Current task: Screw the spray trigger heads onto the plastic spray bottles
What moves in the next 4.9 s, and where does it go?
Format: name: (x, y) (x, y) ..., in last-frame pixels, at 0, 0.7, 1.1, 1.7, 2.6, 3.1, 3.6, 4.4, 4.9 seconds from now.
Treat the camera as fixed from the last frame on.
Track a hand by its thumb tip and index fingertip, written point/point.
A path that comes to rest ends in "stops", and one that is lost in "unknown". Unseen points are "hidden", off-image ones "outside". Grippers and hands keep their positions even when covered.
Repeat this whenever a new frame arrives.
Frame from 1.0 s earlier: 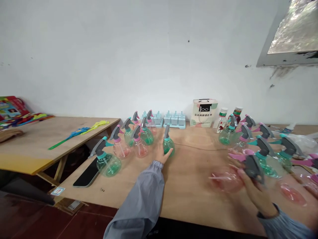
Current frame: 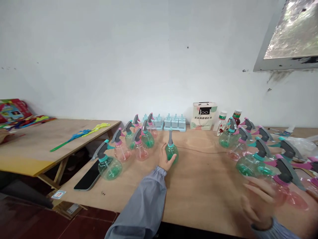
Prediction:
green spray bottle: (171, 151) (181, 163) (187, 165) (191, 169) (195, 164) (199, 158) (209, 146) (211, 135) (211, 135)
pink spray bottle: (141, 149) (140, 146) (166, 150) (168, 151) (168, 151) (168, 151) (169, 151) (169, 151) (183, 154)
left hand: (174, 154)/(167, 144) (147, 143)/(137, 140) (170, 151)/(163, 146) (173, 153)/(167, 147) (172, 153)/(167, 147) (172, 153)/(167, 147) (172, 153)/(167, 148) (173, 154)/(168, 148) (177, 156)/(171, 144)

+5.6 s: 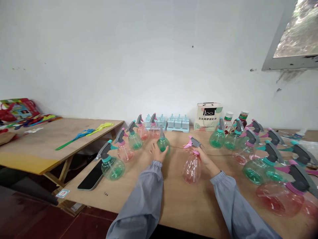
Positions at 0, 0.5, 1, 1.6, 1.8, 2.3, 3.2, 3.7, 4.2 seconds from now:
pink spray bottle: (192, 166) (196, 166) (194, 166) (193, 165) (195, 163) (223, 156) (226, 148) stops
green spray bottle: (162, 143) (171, 147) (170, 147) (170, 147) (171, 147) (171, 147) (181, 151) (191, 161) (192, 161)
left hand: (166, 146)/(158, 139) (174, 152)/(166, 144) (174, 152)/(166, 143) (174, 152)/(166, 143) (174, 152)/(166, 143) (174, 152)/(167, 143) (183, 159)/(176, 146) (182, 157)/(178, 146) unknown
right hand: (191, 147)/(188, 145) (196, 145)/(194, 145) (195, 144)/(192, 143) (194, 146)/(191, 147) (194, 147)/(193, 146) (220, 143)/(222, 144) (205, 151)/(210, 142) (185, 151)/(187, 138) (188, 149)/(185, 147)

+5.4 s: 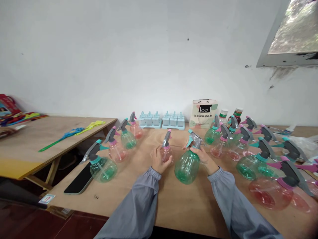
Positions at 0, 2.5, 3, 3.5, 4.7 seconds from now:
green spray bottle: (187, 165) (229, 163) stops
pink spray bottle: (165, 151) (176, 161) (183, 160) (188, 165) (186, 169)
green spray bottle: (103, 168) (103, 168) (103, 168) (147, 155) (163, 146)
left hand: (170, 156)/(163, 147) (181, 169)/(176, 154) (106, 158)/(79, 161) (151, 157)/(143, 147) (168, 150)/(157, 140)
right hand: (189, 147)/(185, 143) (172, 155)/(180, 141) (178, 150)/(179, 142) (186, 147)/(180, 144) (186, 149)/(183, 148)

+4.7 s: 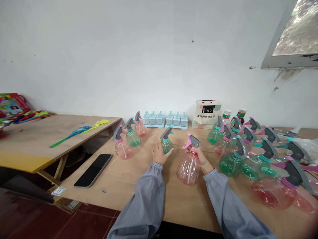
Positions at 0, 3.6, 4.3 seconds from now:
pink spray bottle: (190, 167) (243, 184) (243, 184)
green spray bottle: (166, 145) (181, 158) (187, 168)
pink spray bottle: (123, 147) (121, 145) (162, 145)
left hand: (171, 149)/(161, 139) (135, 142)/(119, 143) (168, 149)/(156, 143)
right hand: (190, 148)/(187, 146) (179, 144)/(182, 138) (191, 144)/(179, 146)

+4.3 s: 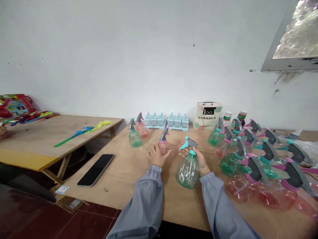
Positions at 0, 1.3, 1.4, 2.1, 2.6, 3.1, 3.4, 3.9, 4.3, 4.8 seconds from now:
green spray bottle: (188, 169) (185, 167) (185, 169) (192, 156) (198, 144) (198, 139) (200, 136) (203, 132) stops
pink spray bottle: (163, 145) (163, 145) (163, 145) (164, 145) (164, 145) (164, 145) (164, 145) (165, 146) (170, 149) (183, 157)
left hand: (169, 150)/(158, 144) (169, 150)/(158, 143) (169, 150)/(158, 143) (169, 150)/(158, 143) (169, 150)/(159, 143) (169, 151)/(159, 144) (169, 151)/(159, 144) (170, 152)/(160, 144) (175, 154)/(164, 146) (172, 151)/(163, 139)
right hand: (192, 145)/(180, 146) (190, 147)/(185, 147) (189, 148)/(184, 147) (188, 145)/(191, 140) (195, 136)/(201, 134) (190, 142)/(204, 139) (193, 140)/(205, 138) (195, 135)/(206, 137) (191, 140)/(194, 140) (179, 149)/(185, 139)

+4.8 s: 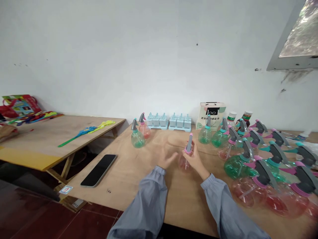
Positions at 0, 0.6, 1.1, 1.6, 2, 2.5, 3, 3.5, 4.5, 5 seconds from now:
pink spray bottle: (186, 158) (197, 166) (197, 170) (194, 170) (195, 173) (193, 171) (195, 162) (210, 154) (210, 146) (210, 146)
green spray bottle: (137, 137) (142, 140) (164, 148) (165, 148) (165, 148) (165, 147) (165, 147) (153, 145) (173, 151) (187, 161)
left hand: (175, 152)/(166, 140) (148, 140)/(137, 137) (170, 152)/(160, 144) (171, 153)/(162, 144) (171, 153)/(162, 145) (171, 153)/(162, 144) (171, 153)/(161, 144) (161, 146)/(150, 140) (178, 157)/(169, 146) (150, 134)/(147, 129)
right hand: (183, 151)/(188, 140) (202, 151)/(197, 152) (204, 148)/(193, 150) (199, 150)/(196, 150) (199, 152)/(194, 152) (199, 153)/(195, 149) (199, 150)/(200, 148) (210, 144)/(212, 140) (173, 151)/(182, 138) (189, 150)/(190, 142)

